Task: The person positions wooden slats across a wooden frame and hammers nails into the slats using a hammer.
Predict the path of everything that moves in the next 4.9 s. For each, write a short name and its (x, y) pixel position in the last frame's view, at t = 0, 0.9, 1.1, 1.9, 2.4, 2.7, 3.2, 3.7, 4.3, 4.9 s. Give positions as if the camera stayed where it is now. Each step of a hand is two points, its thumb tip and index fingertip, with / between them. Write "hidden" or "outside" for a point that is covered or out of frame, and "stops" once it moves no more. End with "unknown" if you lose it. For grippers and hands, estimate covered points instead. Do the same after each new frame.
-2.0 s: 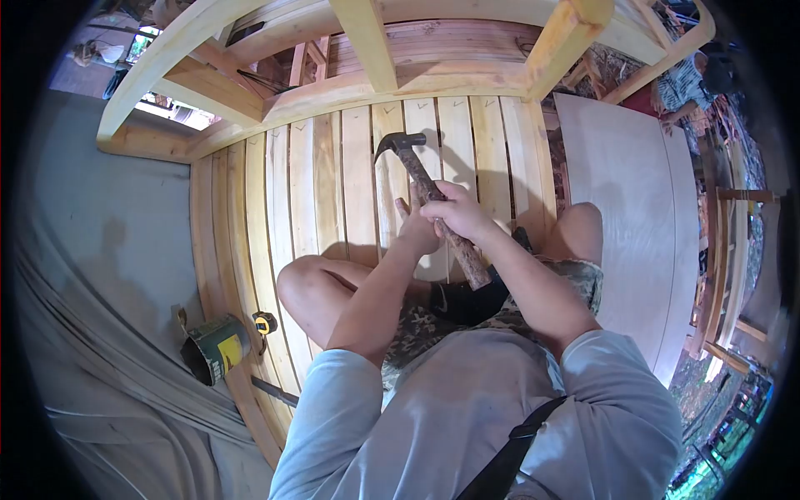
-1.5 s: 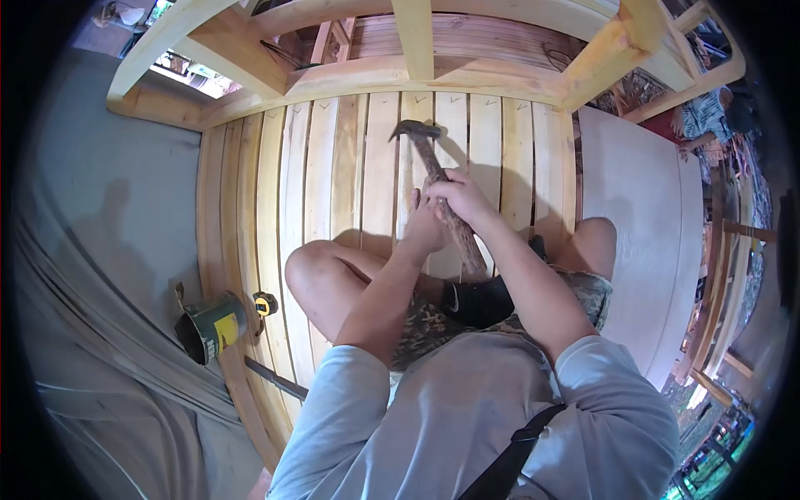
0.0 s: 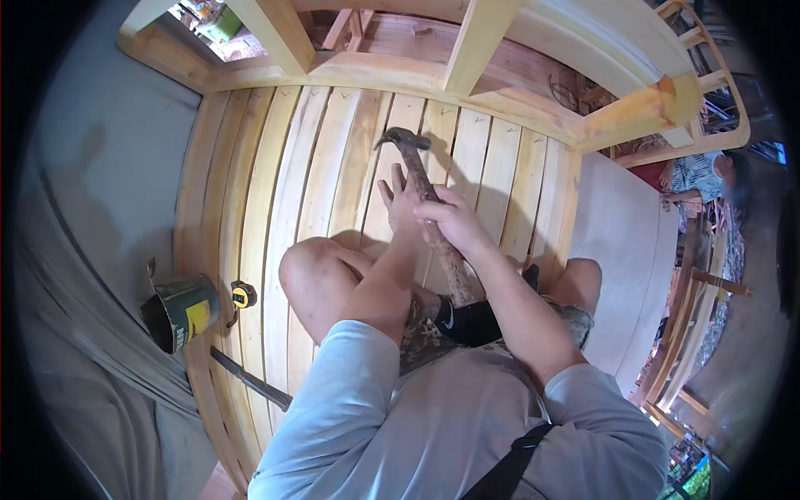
claw hammer with wooden handle: (424, 187) (416, 185) (431, 191) (471, 206) (473, 199) (474, 197) (500, 161) (475, 183) (472, 184) (473, 154)
left hand: (429, 199)/(421, 175) (433, 190)/(414, 163) (438, 191)/(424, 183) (442, 189)/(426, 194) (445, 191)/(427, 195) (445, 190)/(427, 194) (443, 189)/(427, 195) (444, 191)/(425, 191) (445, 189)/(424, 194) (444, 189)/(430, 189)
right hand: (417, 209)/(420, 207) (408, 205)/(408, 201) (434, 217)/(427, 210) (457, 218)/(456, 222) (457, 216)/(457, 220) (459, 213)/(459, 218) (495, 198)/(492, 205) (463, 202)/(461, 209) (459, 203)/(456, 210) (476, 188)/(484, 183)

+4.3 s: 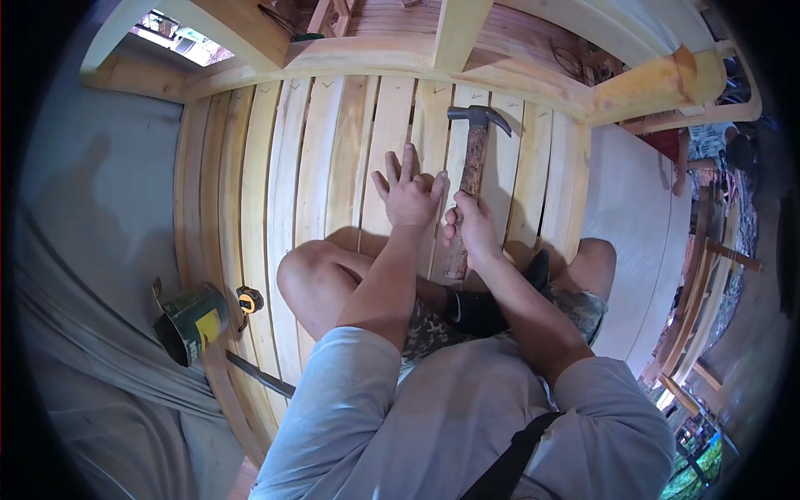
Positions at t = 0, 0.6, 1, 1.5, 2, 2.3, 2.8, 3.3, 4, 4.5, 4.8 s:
claw hammer with wooden handle: (471, 171) (471, 138) (469, 137) (476, 131) (468, 133) (482, 184) (522, 192) (452, 156) (456, 156) (533, 189) (546, 201)
left hand: (443, 176)/(422, 181) (442, 176)/(428, 176) (442, 176)/(426, 175) (442, 175)/(428, 173) (442, 177)/(429, 176) (445, 173)/(432, 174) (478, 174)/(454, 160) (476, 178)/(461, 163) (475, 172)/(462, 162) (481, 176)/(470, 170) (486, 178)/(472, 167)
right hand: (458, 193)/(456, 200) (477, 175)/(485, 168) (478, 168)/(490, 162) (479, 170)/(491, 170) (474, 169)/(487, 171) (492, 232)/(502, 232) (511, 242)/(513, 246) (458, 203)/(470, 168) (458, 209)/(468, 174) (529, 210)/(520, 210) (537, 218)/(531, 227)

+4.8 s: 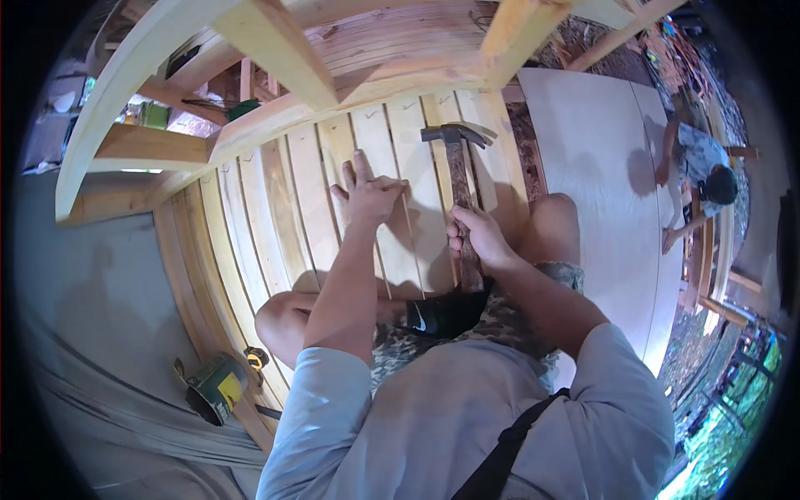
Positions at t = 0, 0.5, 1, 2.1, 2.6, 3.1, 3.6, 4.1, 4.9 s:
claw hammer with wooden handle: (460, 187) (475, 187) (434, 169) (410, 142) (427, 149) (403, 154) (473, 165) (456, 153) (503, 151)
left hand: (403, 187)/(392, 181) (406, 187)/(387, 178) (403, 184)/(391, 181) (395, 184)/(391, 180) (398, 183)/(392, 181) (401, 184)/(394, 180) (434, 165)/(416, 170) (431, 156)/(421, 162) (437, 155)/(419, 157)
right hand: (456, 208)/(454, 218) (468, 208)/(466, 214) (429, 188)/(429, 198) (416, 186)/(428, 186) (419, 198)/(426, 191) (420, 179)/(432, 179) (471, 177)/(468, 182) (449, 157)/(447, 167) (498, 155)/(495, 163)

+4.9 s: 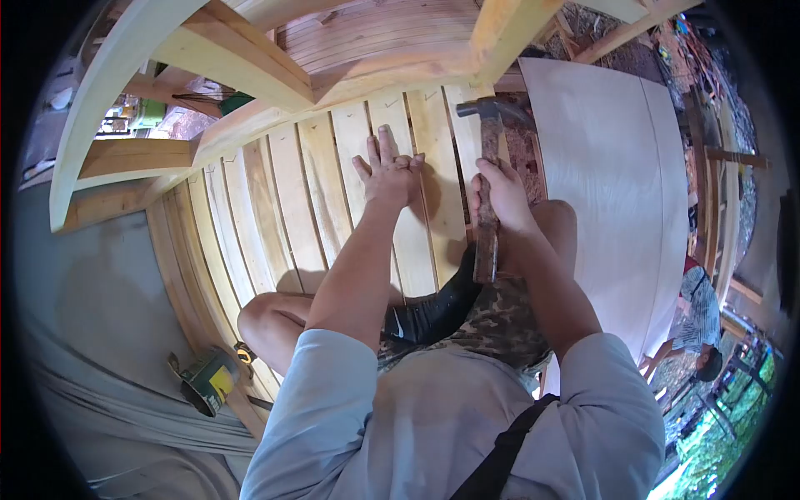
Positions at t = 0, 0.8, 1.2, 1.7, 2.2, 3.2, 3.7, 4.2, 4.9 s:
claw hammer with wooden handle: (489, 156) (482, 162) (477, 142) (423, 144) (432, 138) (518, 159) (474, 144) (495, 147) (469, 141)
left hand: (420, 157)/(403, 157) (417, 156)/(403, 157) (416, 157)/(406, 158) (414, 157)/(405, 157) (413, 152)/(404, 152) (458, 204)/(449, 194) (455, 202)/(448, 192) (455, 205)/(451, 177) (449, 211)/(448, 200)
right hand: (482, 161)/(479, 169) (473, 166)/(469, 170) (475, 184)/(468, 185) (440, 176)/(446, 183) (449, 173)/(454, 173) (501, 196)/(503, 201) (482, 184)/(480, 191) (482, 187)/(477, 179) (473, 177)/(471, 181)

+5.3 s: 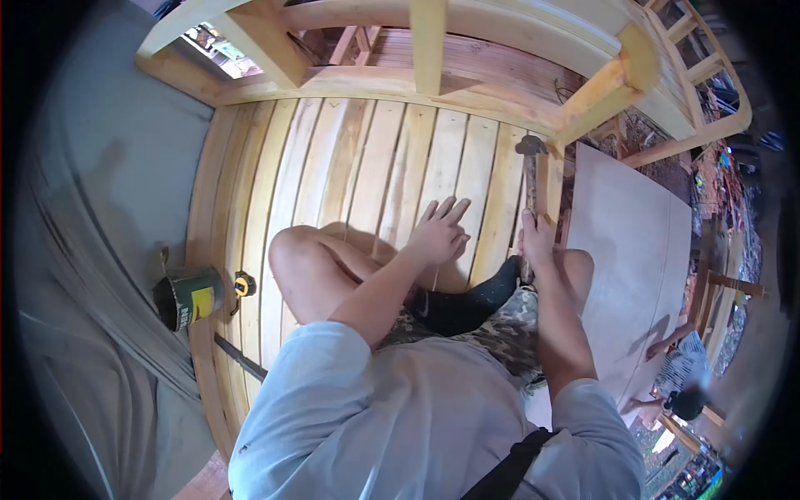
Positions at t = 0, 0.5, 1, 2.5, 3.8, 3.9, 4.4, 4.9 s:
claw hammer with wooden handle: (530, 195) (563, 167) (530, 177) (526, 173) (513, 162) (524, 152) (516, 167) (496, 155)
left hand: (463, 241)/(461, 233) (426, 212)/(399, 211) (425, 211)/(396, 210) (473, 232)/(464, 215) (472, 230)/(472, 200) (469, 237)/(471, 210) (477, 229)/(474, 211) (444, 184)/(435, 192)
right hand: (526, 209)/(525, 224) (546, 194)/(535, 201) (533, 191)/(531, 201) (526, 186)/(522, 207) (517, 177)/(522, 195) (524, 173)/(523, 190) (517, 173)/(521, 194) (496, 168)/(495, 182)

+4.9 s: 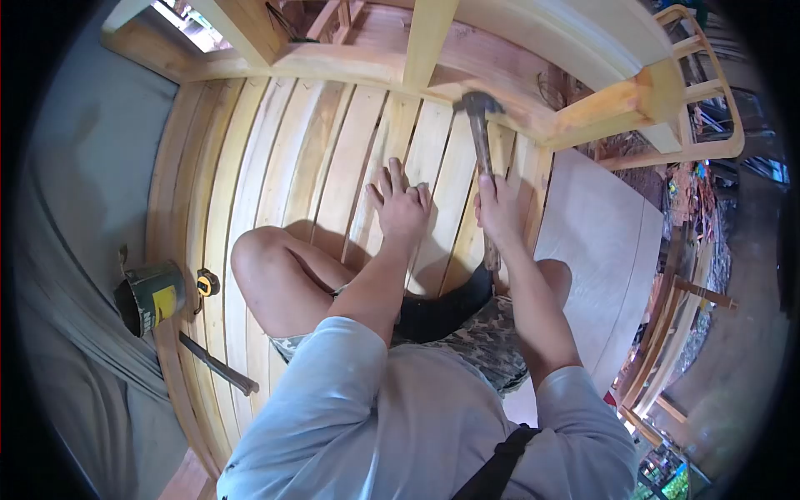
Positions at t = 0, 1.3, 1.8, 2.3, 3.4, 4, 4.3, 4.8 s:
claw hammer with wooden handle: (484, 160) (466, 157) (454, 183) (424, 145) (429, 148) (403, 113) (391, 131) (400, 126)
left hand: (423, 185)/(411, 191) (421, 185)/(411, 191) (370, 160)/(359, 165) (366, 159)/(357, 166) (366, 161)/(359, 165) (329, 142)/(321, 151) stops
right hand: (483, 175)/(479, 188) (465, 171)/(471, 181) (444, 199)/(448, 207) (432, 153)/(435, 160) (429, 152)/(433, 172) (405, 148)/(407, 167) (403, 149)/(411, 156) (406, 146)/(417, 163)

